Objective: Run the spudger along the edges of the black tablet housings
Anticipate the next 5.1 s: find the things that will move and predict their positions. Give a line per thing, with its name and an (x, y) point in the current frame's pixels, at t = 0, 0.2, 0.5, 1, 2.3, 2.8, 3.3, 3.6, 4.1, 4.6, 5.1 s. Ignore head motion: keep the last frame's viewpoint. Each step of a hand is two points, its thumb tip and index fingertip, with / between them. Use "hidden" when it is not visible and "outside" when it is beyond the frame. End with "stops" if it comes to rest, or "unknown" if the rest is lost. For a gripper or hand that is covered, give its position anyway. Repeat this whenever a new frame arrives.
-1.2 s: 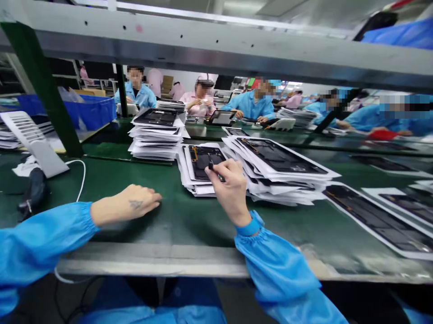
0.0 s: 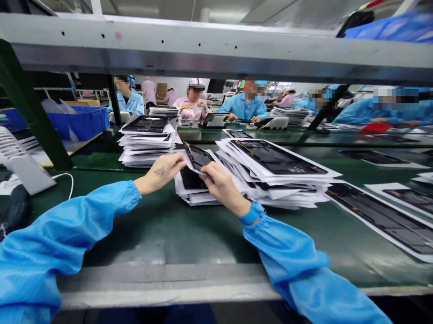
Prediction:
black tablet housing on white sheet: (200, 158) (201, 161) (176, 203) (149, 237) (149, 234) (149, 235) (149, 234) (151, 234) (149, 233) stops
black spudger: hidden hidden (255, 274) (159, 281) (114, 319) (113, 316) (123, 319) (116, 322) (113, 319) (123, 280) (139, 277)
left hand: (186, 164)/(185, 171) (191, 152)/(199, 169) (154, 193)/(157, 188) (115, 239)/(118, 235) (100, 282)/(106, 274) (107, 282)/(112, 278) (105, 277)/(107, 279) (104, 282)/(110, 279) (88, 292)/(106, 272) (98, 297)/(108, 285) (116, 292)/(124, 250)
right hand: (204, 174)/(201, 177) (206, 177)/(201, 180) (248, 262)/(209, 236) (143, 288)/(140, 268) (122, 277)/(118, 297) (122, 275)/(119, 298) (125, 286)/(114, 281) (122, 290)/(112, 282) (120, 288)/(111, 282) (123, 280)/(121, 249) (137, 280)/(116, 279)

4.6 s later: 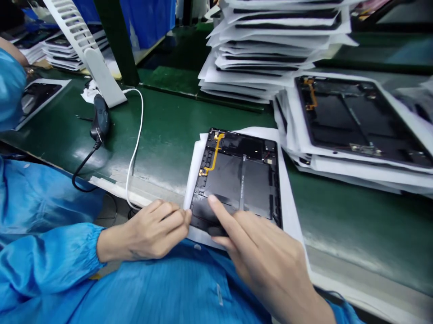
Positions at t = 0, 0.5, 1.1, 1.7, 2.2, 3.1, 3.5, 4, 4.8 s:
black spudger: (218, 231) (228, 231) (216, 230) (241, 265) (280, 323) (223, 285) (265, 309) (237, 240) (269, 289)
left hand: (183, 226)/(189, 218) (199, 228)/(206, 194) (198, 227)/(204, 194) (197, 231)/(205, 194) (173, 215)/(191, 211) (181, 222)/(196, 217) (187, 225)/(201, 219) (190, 233)/(204, 220) (207, 229)/(216, 221)
right hand: (216, 230)/(213, 198) (221, 228)/(198, 218) (212, 230)/(194, 218) (202, 226)/(196, 221) (246, 299)/(212, 238) (207, 253)/(200, 235) (238, 259)/(229, 243) (213, 224)/(202, 225) (239, 252)/(223, 246)

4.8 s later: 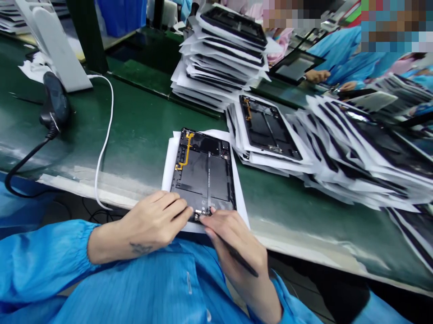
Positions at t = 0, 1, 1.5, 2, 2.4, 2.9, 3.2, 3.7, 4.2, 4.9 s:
black tablet housing on white sheet: (205, 176) (187, 159) outside (245, 18) stops
black tablet housing on white sheet: (268, 128) (268, 128) (268, 128) (268, 128) (266, 125) (271, 118) (279, 123) (204, 173) (207, 179) (206, 179)
black spudger: (231, 250) hidden hidden (314, 158) (272, 150) (290, 147) (316, 159) (303, 273) (229, 271) (188, 246)
left hand: (184, 215)/(190, 207) (203, 124)/(196, 128) outside outside (243, 140)/(241, 136) (269, 120)/(247, 132) (310, 99)/(294, 109) (196, 158)/(194, 151) (188, 245)/(179, 231) (177, 207)/(173, 217)

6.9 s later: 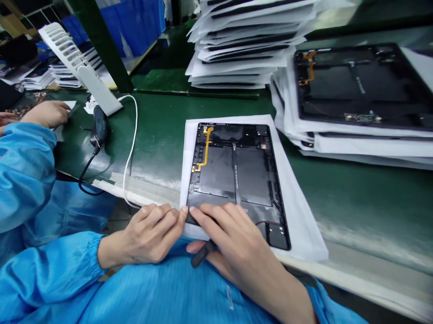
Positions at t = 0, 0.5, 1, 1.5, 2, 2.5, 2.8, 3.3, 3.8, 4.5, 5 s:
black tablet housing on white sheet: (235, 182) (235, 182) (232, 180) (220, 177) (218, 176) (219, 174) (223, 172) (227, 174) (229, 180) (232, 179) (224, 177)
black spudger: (204, 253) (207, 254) (271, 288) (221, 223) (216, 222) (213, 222) (210, 221) (204, 218) (293, 321) (254, 303) (231, 234)
left hand: (177, 224)/(186, 210) (169, 214)/(183, 208) (177, 225)/(186, 213) (193, 225)/(199, 190) (193, 224)/(200, 194) (193, 222)/(200, 194) (196, 224)/(201, 193) (192, 228)/(198, 191) (169, 217)/(184, 211) (180, 223)/(194, 216) (186, 231)/(199, 216)
right hand: (190, 235)/(190, 213) (200, 227)/(191, 213) (244, 269)/(211, 222) (215, 223)/(186, 209) (214, 220)/(186, 212) (210, 221)/(192, 215) (193, 224)/(194, 219) (198, 223)/(192, 219) (264, 303)/(214, 244) (234, 250)/(216, 238) (206, 219)/(196, 223)

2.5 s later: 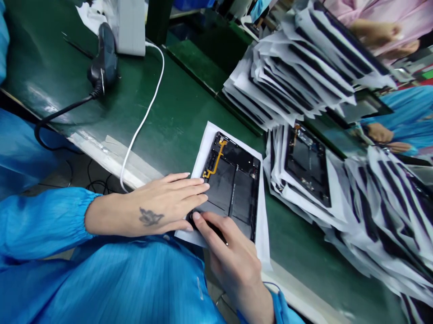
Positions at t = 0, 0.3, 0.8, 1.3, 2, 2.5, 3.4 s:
black tablet housing on white sheet: (229, 186) (231, 185) (233, 188) (243, 198) (234, 193) stops
black spudger: (216, 231) (215, 229) (211, 226) outside (241, 307) (244, 251) (266, 278)
left hand: (195, 225)/(207, 199) (194, 226)/(205, 198) (189, 229)/(206, 195) (174, 215)/(194, 214) (182, 224)/(196, 219) (193, 236)/(205, 222) (197, 227)/(202, 219)
right hand: (212, 229)/(193, 217) (203, 231)/(193, 221) (210, 231)/(194, 221) outside/(228, 258) (221, 256)/(226, 250) (218, 229)/(210, 232) (234, 250)/(229, 252)

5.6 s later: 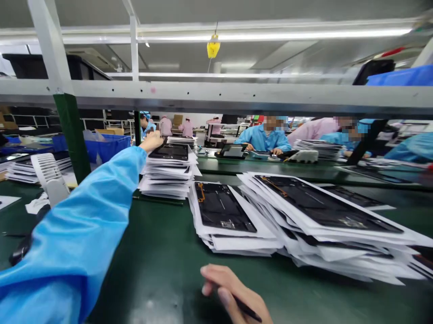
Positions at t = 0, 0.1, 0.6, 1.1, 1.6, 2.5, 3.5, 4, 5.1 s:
black tablet housing on white sheet: (222, 206) (222, 206) (216, 203) (220, 196) (218, 213) (172, 278) (173, 281) (172, 282) (172, 273)
black spudger: hidden (245, 283) (222, 228) (225, 225) (304, 235) outside outside outside outside
left hand: (174, 137)/(172, 129) (171, 147)/(173, 134) (191, 231)/(195, 228) (203, 206)/(200, 213) (210, 200)/(205, 207) outside outside outside outside/(131, 306)

